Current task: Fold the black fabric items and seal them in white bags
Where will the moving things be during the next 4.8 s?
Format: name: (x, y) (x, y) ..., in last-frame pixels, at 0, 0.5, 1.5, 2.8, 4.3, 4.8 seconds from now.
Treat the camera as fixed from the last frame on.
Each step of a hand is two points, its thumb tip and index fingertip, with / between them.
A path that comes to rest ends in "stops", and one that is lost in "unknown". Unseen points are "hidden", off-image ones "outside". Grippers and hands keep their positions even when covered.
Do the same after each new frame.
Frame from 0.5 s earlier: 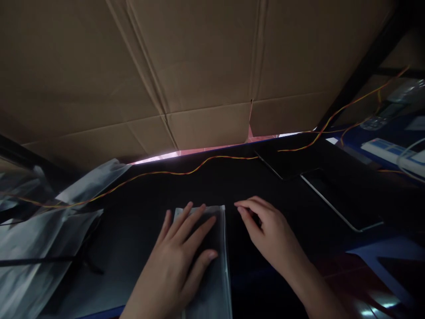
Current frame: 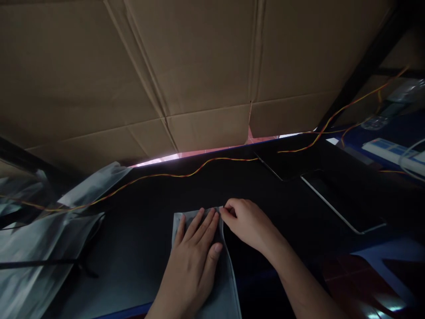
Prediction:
frosted white zip bag: (205, 264) (204, 266) (198, 273) (203, 272) (206, 257) (162, 252)
left hand: (215, 243)/(221, 213) (213, 242)/(216, 213) (211, 240)/(214, 213) (209, 238)/(212, 211) (206, 245)/(201, 216) unknown
right hand: (222, 210)/(225, 220) (219, 215)/(223, 224) (226, 230)/(218, 223) (222, 222)/(218, 227) (240, 308)/(234, 314) (253, 225)/(251, 237)

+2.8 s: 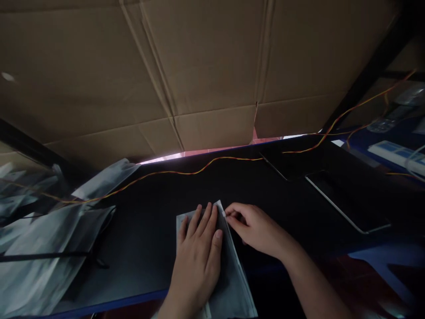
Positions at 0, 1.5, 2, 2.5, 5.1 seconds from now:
frosted white zip bag: (211, 261) (213, 248) (173, 241) (128, 234) (219, 233)
left hand: (216, 231)/(219, 207) (213, 237)/(208, 211) unknown
right hand: (228, 217)/(224, 222) (245, 297)/(240, 302) (258, 221)/(255, 232) (262, 218)/(254, 218) (239, 278)/(231, 287)

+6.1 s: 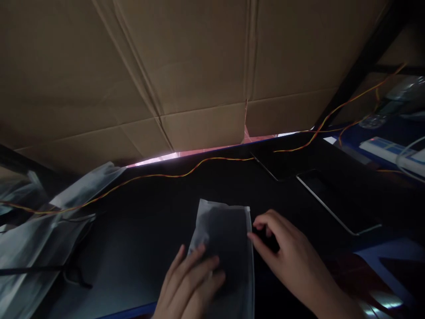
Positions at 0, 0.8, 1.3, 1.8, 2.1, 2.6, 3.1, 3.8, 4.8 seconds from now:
frosted white zip bag: (222, 259) (200, 250) (159, 251) (100, 252) stops
black fabric item: hidden (231, 253) (259, 224) (225, 247) (245, 240) (242, 249) (235, 257) (228, 251) (223, 247)
left hand: (221, 301)/(220, 258) (193, 269)/(189, 233) unknown
right hand: (254, 230)/(250, 228) (229, 241)/(223, 227) (275, 217)/(276, 200) (240, 231)/(235, 227) (294, 211)/(292, 199) (299, 218)/(292, 212) (268, 232)/(252, 229) (250, 217)/(240, 202) (238, 235)/(230, 205)

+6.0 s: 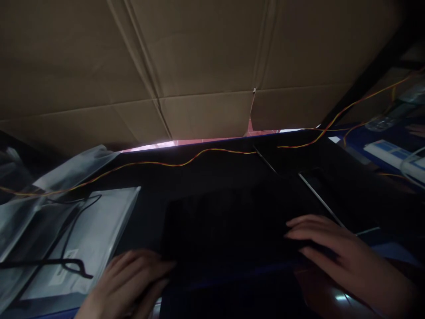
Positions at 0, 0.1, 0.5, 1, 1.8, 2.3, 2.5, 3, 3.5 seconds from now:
black fabric item: (229, 235) (230, 232) (233, 230) (238, 229) (228, 230) (227, 232) (229, 232) (230, 232) (206, 235)
right hand: (295, 244)/(283, 235) (288, 225)/(278, 216) (285, 209)/(289, 190) (300, 205)/(306, 200) (263, 235)/(246, 219) (249, 225)/(237, 202) (272, 219)/(256, 198) (277, 207)/(287, 213) (229, 224)/(210, 213)

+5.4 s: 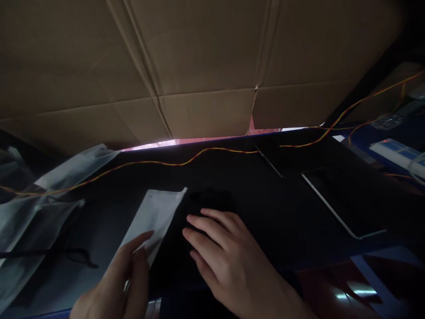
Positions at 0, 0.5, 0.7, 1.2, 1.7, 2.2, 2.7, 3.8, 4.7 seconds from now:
frosted white zip bag: (149, 230) (158, 243) (156, 246) (160, 225) (168, 223) (157, 227) (155, 219) (157, 232) (162, 238)
black fabric item: (209, 229) (210, 231) (210, 231) (231, 262) (213, 246) (210, 238) (208, 232) (212, 234) (220, 230)
right hand: (194, 249)/(181, 233) (185, 260)/(181, 264) (195, 274)/(185, 272) (267, 273)/(242, 258) (231, 257)/(198, 235) (204, 252)/(188, 234) (206, 236)/(190, 211) (223, 234)/(201, 223) (230, 234)/(205, 219)

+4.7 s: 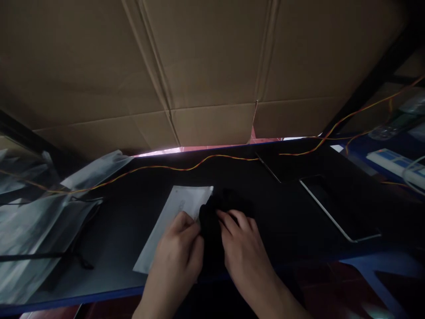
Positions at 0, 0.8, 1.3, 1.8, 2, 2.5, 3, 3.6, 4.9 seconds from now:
frosted white zip bag: (174, 229) (187, 224) (188, 221) (191, 224) (192, 229) (195, 243) (198, 244) (195, 246) (214, 268)
black fabric item: (222, 229) (215, 236) (212, 234) (210, 235) (205, 237) (200, 243) (200, 244) (198, 246) (214, 268)
left hand: (196, 232)/(201, 247) (197, 237)/(206, 222) (198, 260)/(206, 223) (211, 275)/(206, 214) (204, 266)/(210, 219) (192, 261)/(203, 223) (204, 289)/(209, 225) (196, 259)/(193, 212) (216, 215)/(223, 212)
right hand: (232, 232)/(209, 218) (196, 263)/(192, 239) (208, 244)/(198, 235) (194, 255)/(195, 231) (199, 255)/(185, 246) (188, 277)/(174, 262) (194, 276)/(181, 265) (221, 249)/(214, 219) (228, 211)/(227, 215)

